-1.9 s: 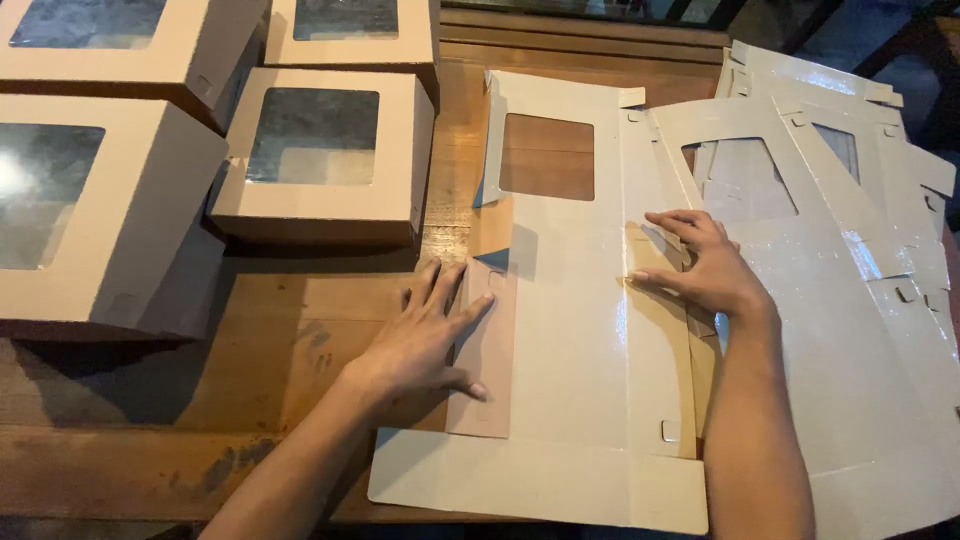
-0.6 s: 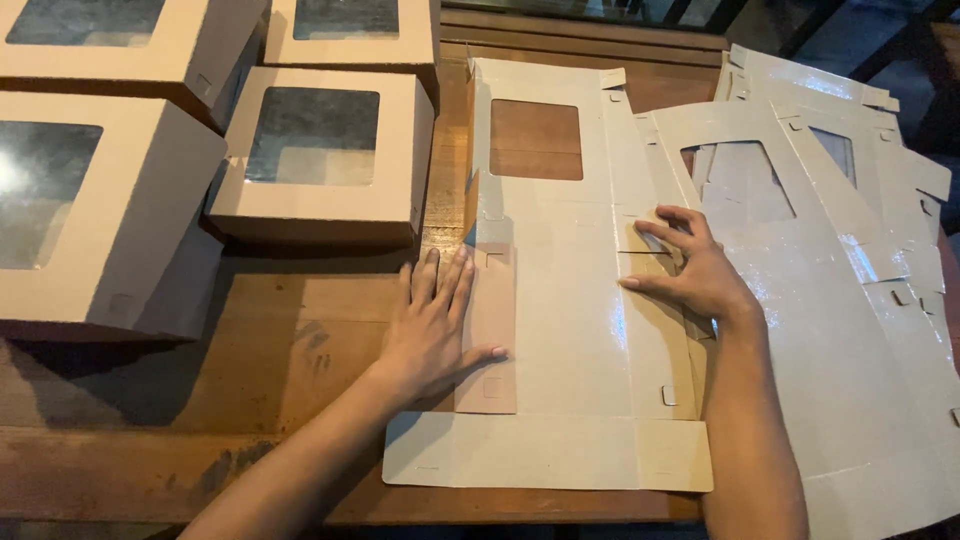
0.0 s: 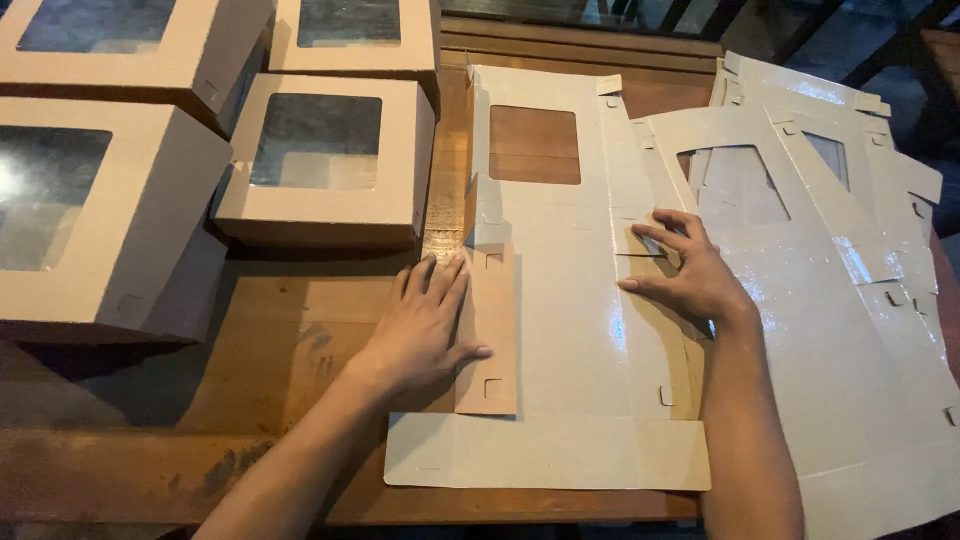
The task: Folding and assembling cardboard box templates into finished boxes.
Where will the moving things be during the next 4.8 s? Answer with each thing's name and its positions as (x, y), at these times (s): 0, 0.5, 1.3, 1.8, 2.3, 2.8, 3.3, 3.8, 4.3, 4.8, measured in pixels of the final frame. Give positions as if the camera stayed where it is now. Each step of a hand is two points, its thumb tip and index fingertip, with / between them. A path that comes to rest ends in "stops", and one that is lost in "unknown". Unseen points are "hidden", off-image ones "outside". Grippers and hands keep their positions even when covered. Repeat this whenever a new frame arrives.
cardboard box template with window: (555, 252) (553, 252) (556, 247) (553, 234) (553, 233) (557, 226) (556, 217) stops
left hand: (490, 347)/(463, 272) (508, 378)/(465, 277) (512, 391)/(461, 291) (517, 373)/(458, 288) (512, 402)/(459, 291) (485, 353)/(460, 287) (508, 387)/(466, 283) (482, 353)/(460, 298) (521, 396)/(465, 303) (470, 350)/(468, 286)
right hand: (619, 288)/(636, 230) (617, 287)/(632, 230) (617, 281)/(635, 226) (620, 261)/(648, 220) (618, 261)/(646, 221) (621, 254)/(651, 219) (615, 264)/(640, 222) stops

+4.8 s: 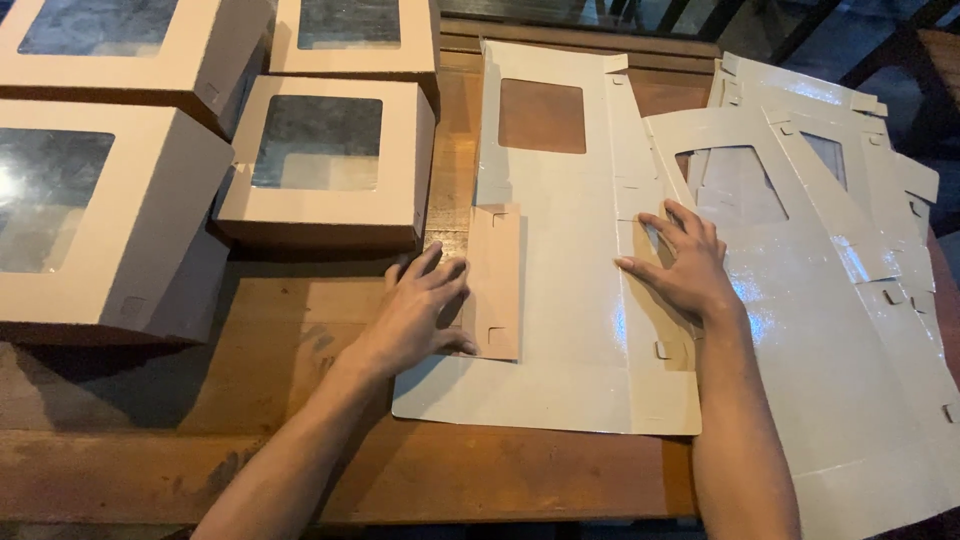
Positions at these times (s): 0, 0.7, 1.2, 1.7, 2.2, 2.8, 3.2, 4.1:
left hand: (470, 350)/(468, 286) (470, 369)/(466, 286) (467, 362)/(463, 286) (467, 343)/(440, 326) (454, 340)/(456, 331) (472, 380)/(460, 344) (475, 383)/(464, 334) (472, 396)/(480, 329)

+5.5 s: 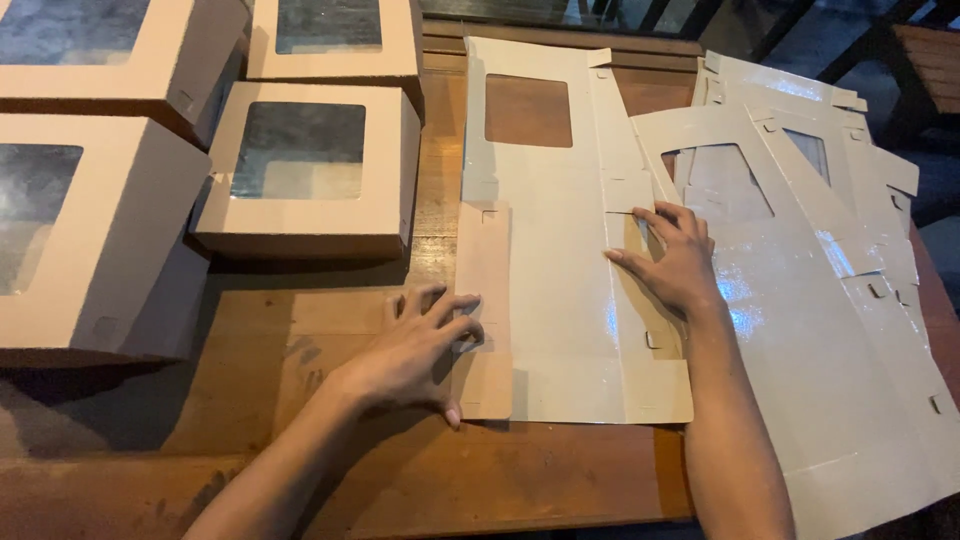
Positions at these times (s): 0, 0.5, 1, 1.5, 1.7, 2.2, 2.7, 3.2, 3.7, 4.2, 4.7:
cardboard box template with window: (543, 208) (546, 210) (547, 209) (545, 208) (547, 210) (549, 210) (547, 209) (532, 199) (536, 192) stops
left hand: (461, 429)/(477, 343) (455, 383)/(469, 336) (458, 366)/(480, 304) (466, 382)/(468, 269) (480, 339)/(452, 254) (504, 359)/(457, 253) (466, 316)/(454, 276) (449, 313)/(440, 263) (433, 300)/(431, 276) (447, 387)/(454, 328) (463, 412)/(464, 323)
right hand: (606, 253)/(635, 212) (607, 248)/(635, 212) (605, 253)/(635, 212) (607, 255)/(638, 210) (616, 242)/(645, 196) (628, 253)/(649, 230) (638, 283)/(663, 225) (629, 282)/(628, 212) (647, 292)/(643, 259) (638, 302)/(641, 274) (630, 333)/(603, 278)

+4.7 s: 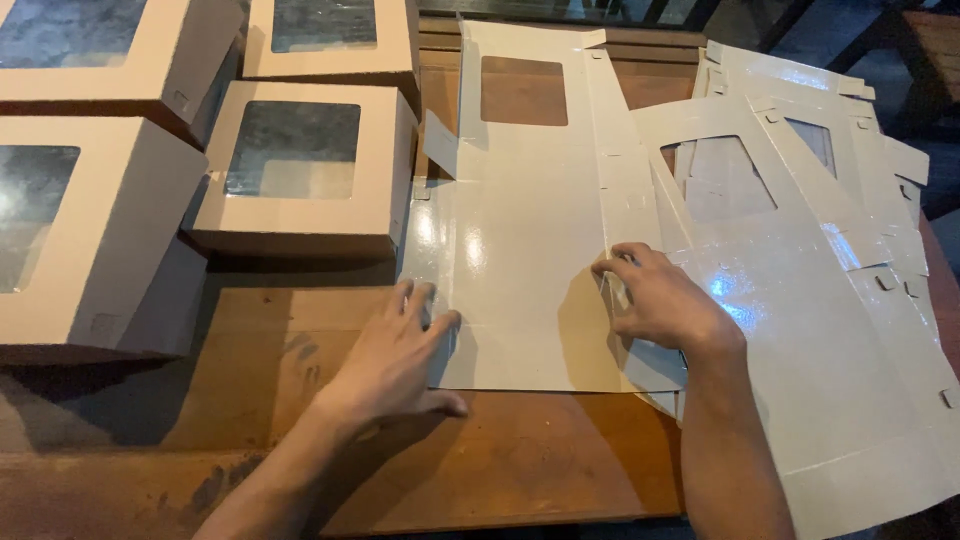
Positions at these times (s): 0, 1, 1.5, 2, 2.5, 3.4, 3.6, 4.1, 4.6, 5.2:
left hand: (458, 408)/(459, 319) (453, 306)/(434, 313) (457, 306)/(478, 292) (498, 317)/(488, 297) (511, 322)/(502, 278) (515, 324)/(499, 272) (515, 325)/(493, 268) (514, 325)/(492, 267) (492, 332)/(478, 267) (511, 406)/(488, 403)
right hand: (627, 328)/(600, 273) (584, 330)/(580, 314) (584, 303)/(615, 262) (513, 331)/(533, 249) (516, 306)/(534, 251) (514, 280)/(537, 250) (535, 264)/(553, 236) (629, 224)/(621, 228) (541, 312)/(556, 259) (654, 318)/(604, 291)

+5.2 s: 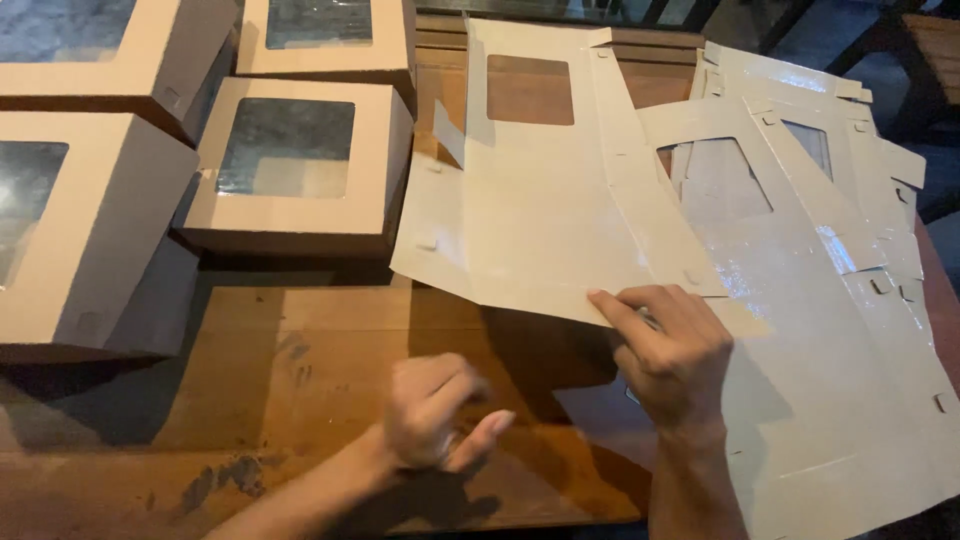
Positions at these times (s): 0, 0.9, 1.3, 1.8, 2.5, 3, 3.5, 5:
cardboard box template with window: (537, 180) (523, 214) (530, 216) (545, 217) (542, 219) (538, 220) (527, 221) (535, 217)
left hand: (503, 409)/(479, 406) (461, 364)/(483, 354) (491, 357)/(471, 384) (475, 318)/(494, 353) (449, 297)/(452, 367) (463, 313)/(470, 376) (474, 309)/(448, 361) (452, 303)/(437, 261)
right hand: (648, 321)/(598, 294) (562, 366)/(553, 283) (624, 337)/(556, 296) (539, 341)/(507, 302) (493, 350)/(485, 311) (524, 344)/(506, 307) (541, 350)/(531, 315) (617, 343)/(630, 302)

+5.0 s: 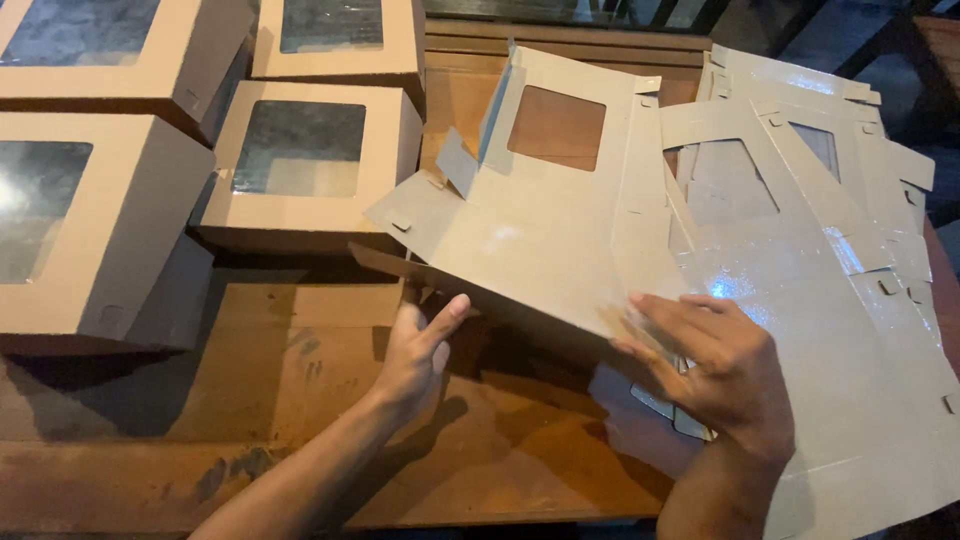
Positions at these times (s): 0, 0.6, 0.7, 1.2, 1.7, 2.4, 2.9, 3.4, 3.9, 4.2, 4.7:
cardboard box template with window: (542, 218) (525, 266) (518, 278) (516, 305) (572, 312) (572, 262) (607, 248) (619, 267) (566, 271) (578, 263) (575, 272)
left hand: (460, 301)/(445, 260) (393, 395)/(396, 411) (331, 413)/(368, 400) (328, 462)/(361, 445) (424, 369)/(432, 325) (462, 345)/(442, 332) (463, 387)/(468, 327) (478, 390)/(469, 354) (459, 327)/(408, 235) (469, 323)/(471, 239) (480, 314)/(450, 265)
right hand: (622, 341)/(635, 301) (736, 301)/(730, 260) (693, 314)/(698, 265) (697, 344)/(661, 327) (710, 286)/(709, 279) (695, 245)/(727, 246) (784, 248)/(757, 240) (795, 241)/(781, 273) (670, 263)/(709, 249) (685, 248)/(720, 258) (671, 264)/(724, 266)

